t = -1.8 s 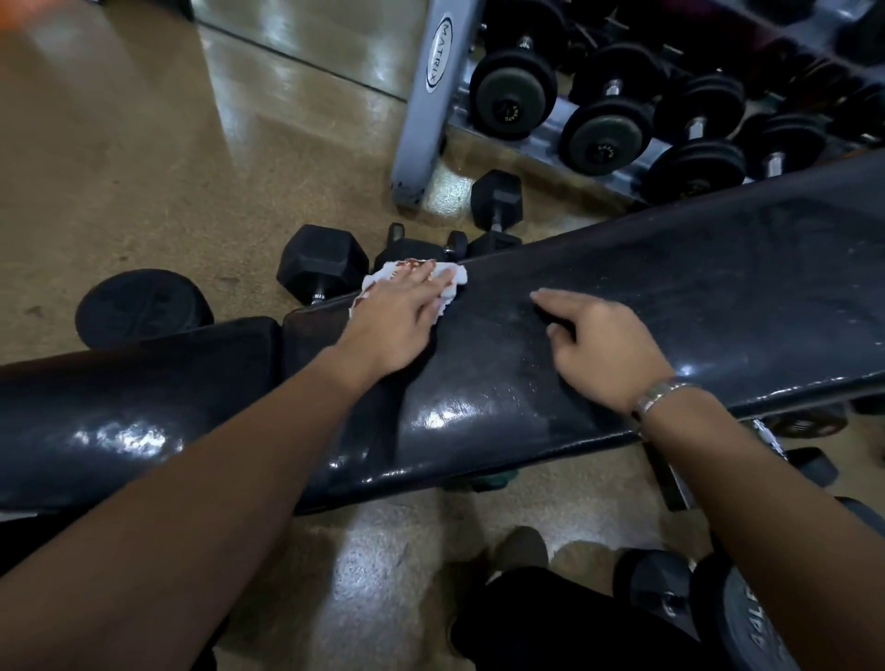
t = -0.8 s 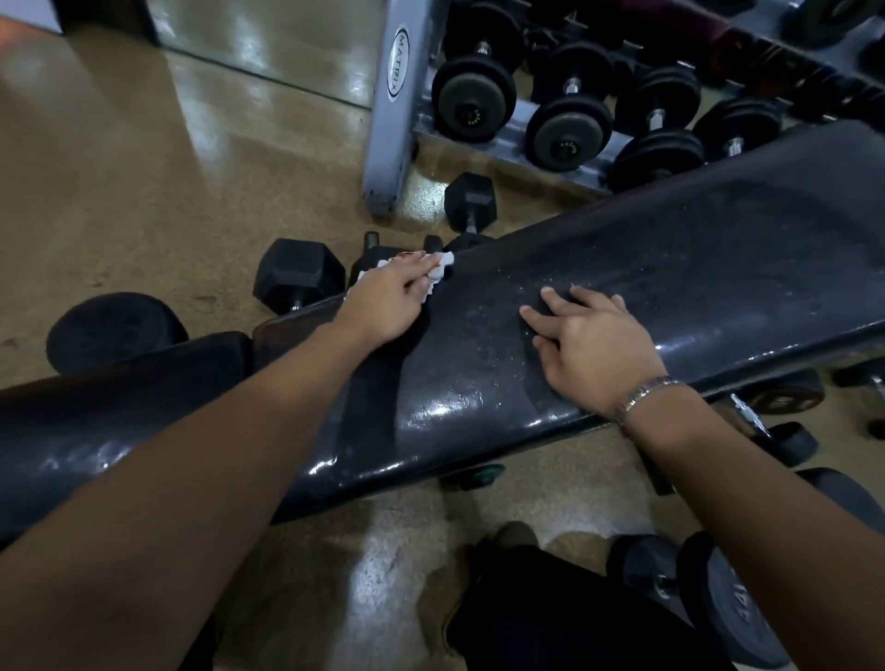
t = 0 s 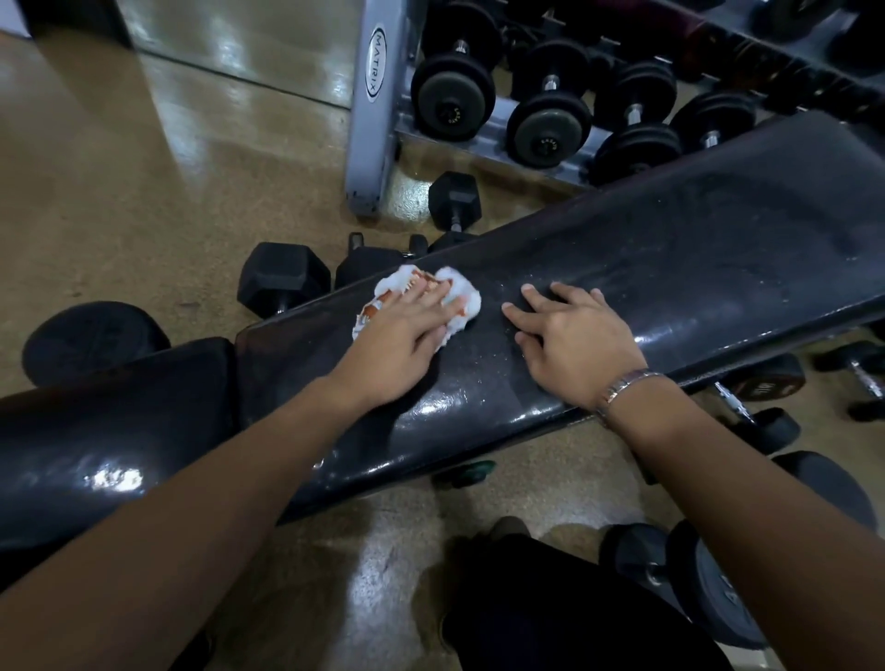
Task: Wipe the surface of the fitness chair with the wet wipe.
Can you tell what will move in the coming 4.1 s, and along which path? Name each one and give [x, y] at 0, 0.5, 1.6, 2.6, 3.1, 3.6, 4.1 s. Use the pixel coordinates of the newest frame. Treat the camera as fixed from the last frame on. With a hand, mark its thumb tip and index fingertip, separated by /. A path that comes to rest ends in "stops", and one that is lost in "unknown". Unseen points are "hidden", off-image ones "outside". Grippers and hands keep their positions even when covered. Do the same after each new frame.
round wiping cloth, white and orange with a black side: [418, 304] [414, 304] [444, 357] [465, 365] [562, 432] [491, 343] [522, 386]
left hand: [439, 326]/[461, 293] [431, 320]/[457, 292] [466, 387]/[496, 348] [488, 393]/[513, 353] [540, 439]/[586, 433] [482, 361]/[495, 337] [513, 412]/[530, 379]
right hand: [521, 334]/[504, 300] [520, 333]/[504, 301] [533, 338]/[504, 300] [536, 337]/[504, 298] [554, 321]/[506, 295] [567, 308]/[517, 295] [613, 299]/[586, 284]

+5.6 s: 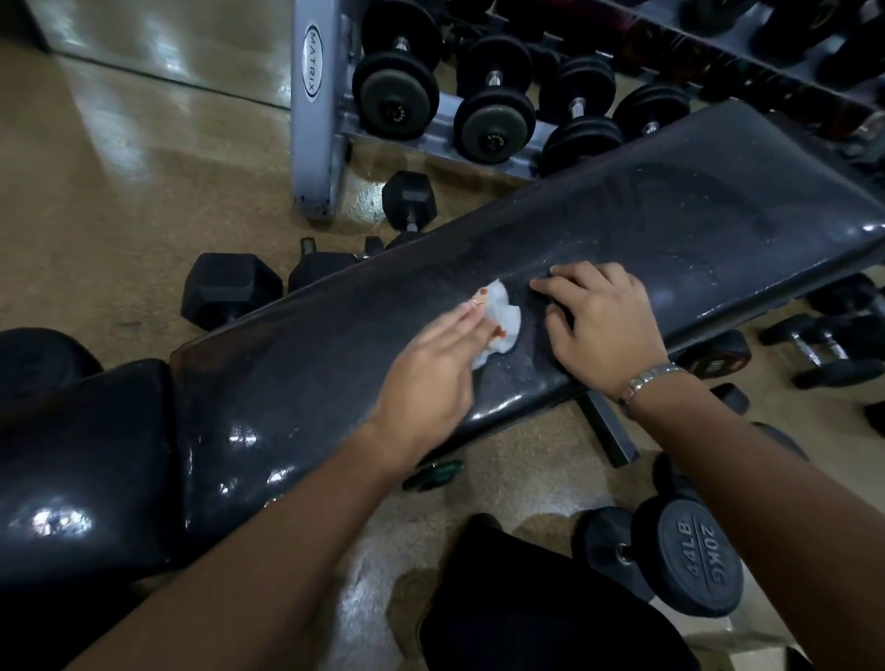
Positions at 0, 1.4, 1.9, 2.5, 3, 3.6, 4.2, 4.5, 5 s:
round wiping cloth, white and orange with a black side: [484, 324] [424, 286] [432, 266] [441, 254] [435, 251] [465, 261] [453, 243] [464, 256] [501, 316]
left hand: [457, 356]/[484, 324] [434, 295]/[444, 281] [420, 289]/[432, 250] [437, 279]/[454, 235] [416, 275]/[441, 235] [446, 290]/[479, 249] [436, 273]/[465, 234] [452, 286]/[481, 242] [469, 347]/[519, 306]
right hand: [554, 308]/[538, 284] [556, 307]/[539, 283] [555, 307]/[541, 286] [552, 308]/[541, 288] [551, 303]/[540, 286] [551, 306]/[540, 287] [549, 306]/[538, 288] [582, 298]/[543, 268] [646, 309]/[619, 283]

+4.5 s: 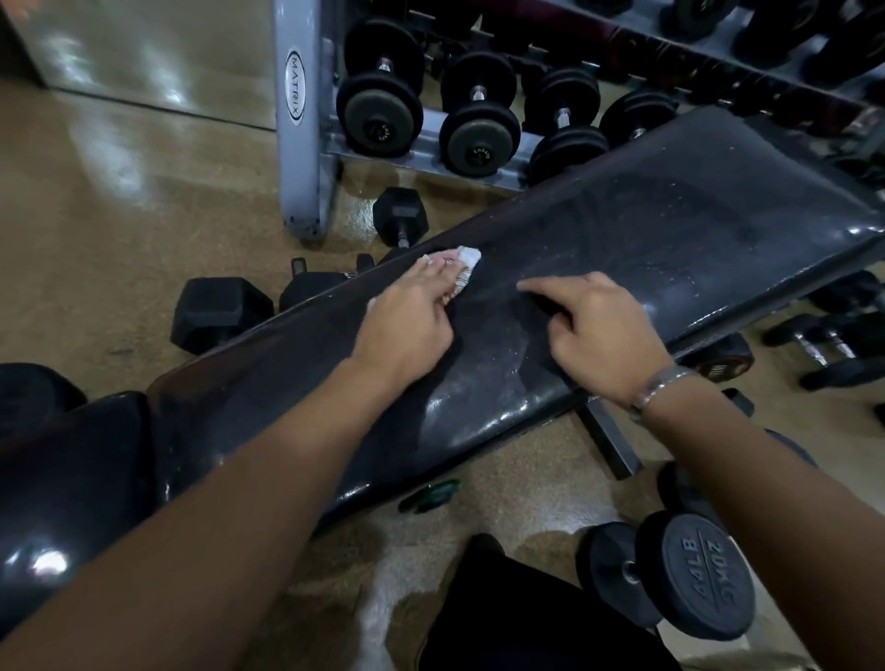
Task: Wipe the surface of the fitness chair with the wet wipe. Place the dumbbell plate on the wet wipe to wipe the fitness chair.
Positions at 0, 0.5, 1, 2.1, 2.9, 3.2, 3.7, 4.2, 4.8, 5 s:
round wiping cloth, white and orange with a black side: [440, 274] [478, 335] [494, 348] [533, 397] [532, 327] [507, 340] [512, 357] [443, 268] [474, 242] [482, 243]
left hand: [428, 305]/[457, 259] [446, 368]/[496, 324] [481, 384]/[531, 336] [531, 435]/[577, 398] [539, 346]/[528, 310] [496, 294]/[497, 280] [552, 368]/[559, 319] [475, 256]/[452, 222] [497, 249]/[504, 211] [513, 250]/[514, 209]
right hand: [559, 314]/[519, 284] [626, 322]/[599, 296] [618, 324]/[596, 300] [617, 318]/[594, 298] [623, 317]/[596, 297] [625, 317]/[595, 297] [621, 317]/[596, 297] [616, 324]/[594, 300] stops

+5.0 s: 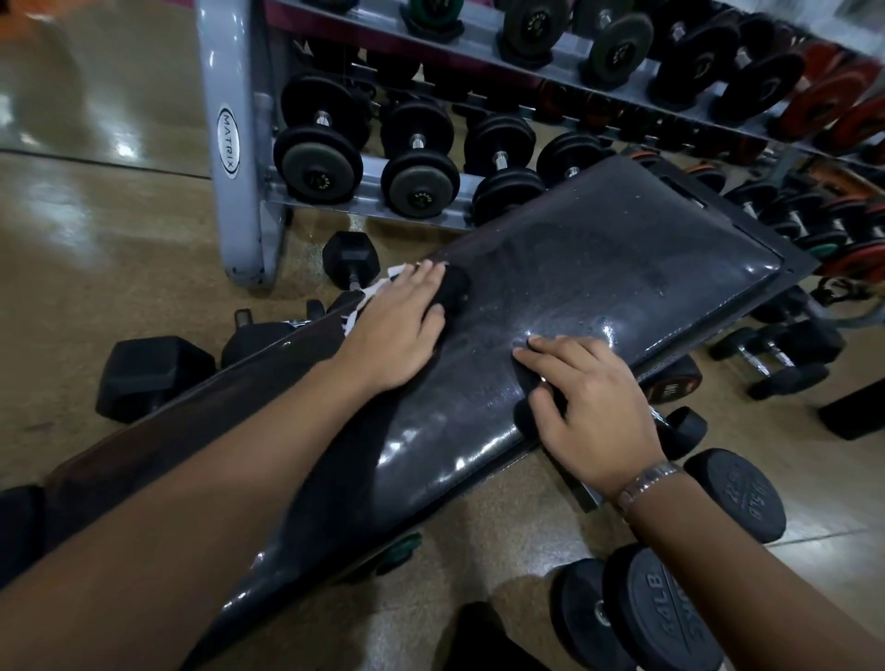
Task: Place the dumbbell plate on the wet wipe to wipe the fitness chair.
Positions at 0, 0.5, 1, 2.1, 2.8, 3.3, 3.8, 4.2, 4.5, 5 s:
round wiping cloth, white and orange with a black side: [407, 299] [395, 302] [453, 352] [495, 406] [537, 391] [562, 414] [583, 369] [579, 357] [569, 353] [526, 357]
left hand: [437, 305]/[437, 262] [410, 311]/[418, 266] [487, 363]/[491, 307] [536, 442]/[557, 373] [430, 333]/[452, 318] [434, 354]/[448, 337] stops
right hand: [543, 381]/[522, 352] [541, 382]/[520, 352] [542, 377]/[521, 354] [591, 403]/[566, 396] [504, 392]/[519, 358] [535, 417]/[529, 390] [546, 362]/[547, 335] [535, 351]/[538, 326] [529, 346]/[530, 321] [483, 364]/[480, 339]

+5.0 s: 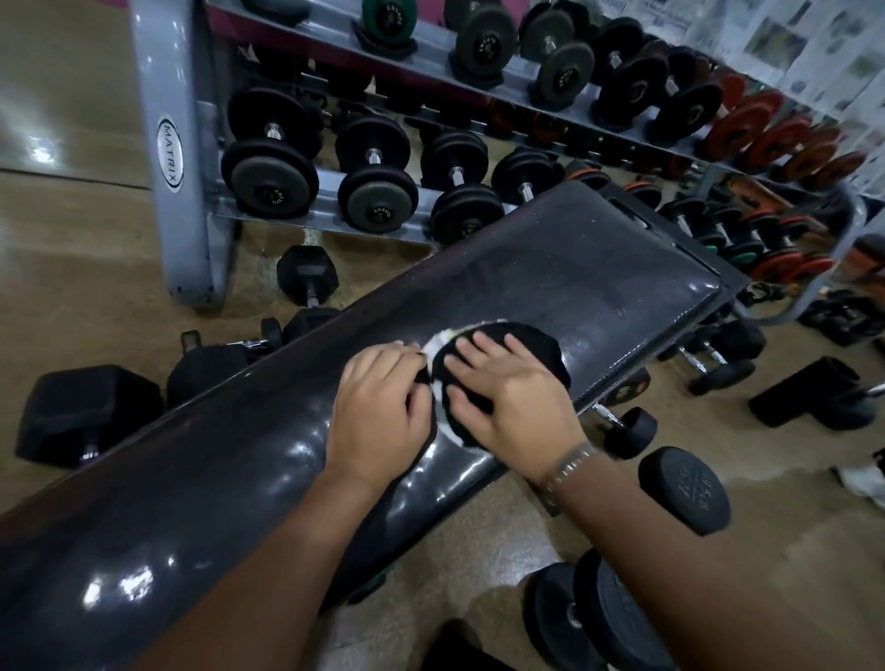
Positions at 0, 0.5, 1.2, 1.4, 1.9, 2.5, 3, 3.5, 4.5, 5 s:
round wiping cloth, white and orange with a black side: [498, 380] [513, 365] [499, 338] [472, 351] [478, 305] [455, 311] [418, 297] [504, 380] [578, 356] [558, 378]
left hand: [414, 383]/[426, 366] [401, 377]/[418, 362] [397, 374]/[414, 362] [390, 378]/[405, 369] [390, 381]/[400, 370] [391, 383]/[403, 373] [400, 392]/[402, 383] [382, 364]/[389, 349] [442, 323]/[461, 305] [466, 322]/[476, 304]
right hand: [457, 390]/[452, 364] [477, 365]/[468, 341] [462, 338]/[457, 316] [438, 361]/[429, 336] [438, 306]/[436, 284] [420, 312]/[417, 292] [371, 301]/[379, 285] [468, 386]/[457, 362] [549, 338]/[561, 321] [532, 360]/[534, 340]

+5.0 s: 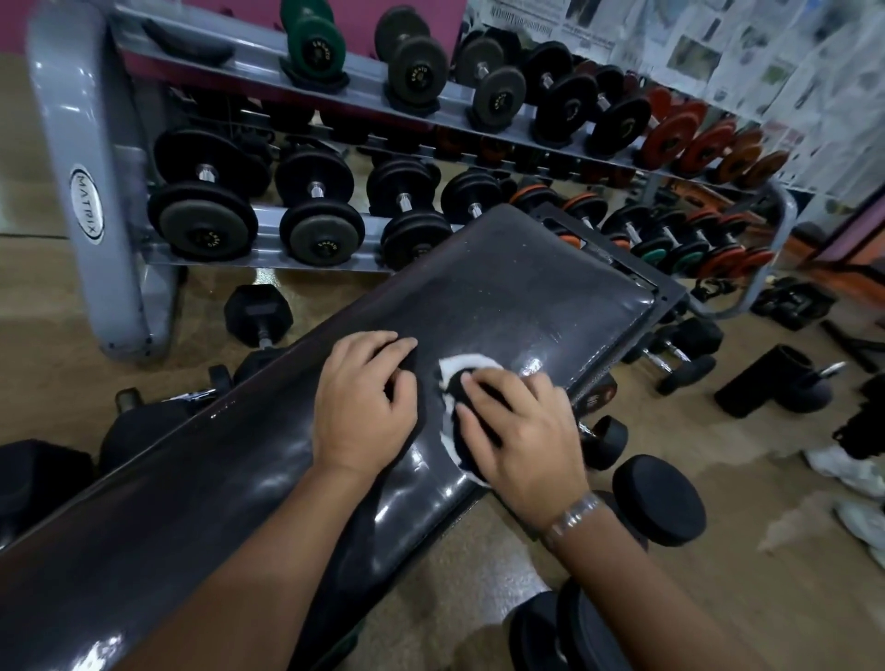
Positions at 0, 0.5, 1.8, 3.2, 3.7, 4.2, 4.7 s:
round wiping cloth, white and orange with a black side: [498, 418] [562, 380] [471, 355] [462, 319] [460, 307] [467, 283] [502, 364]
left hand: [395, 366]/[409, 344] [395, 366]/[409, 344] [387, 366]/[402, 347] [379, 337]/[392, 329] [378, 340]/[387, 345] [376, 342]/[391, 341] [414, 317]/[414, 302]
right hand: [468, 401]/[470, 378] [533, 365]/[533, 346] [428, 341]/[443, 318] [422, 304]/[438, 290] [424, 291]/[439, 293] [430, 267]/[448, 274] [468, 351]/[476, 328]

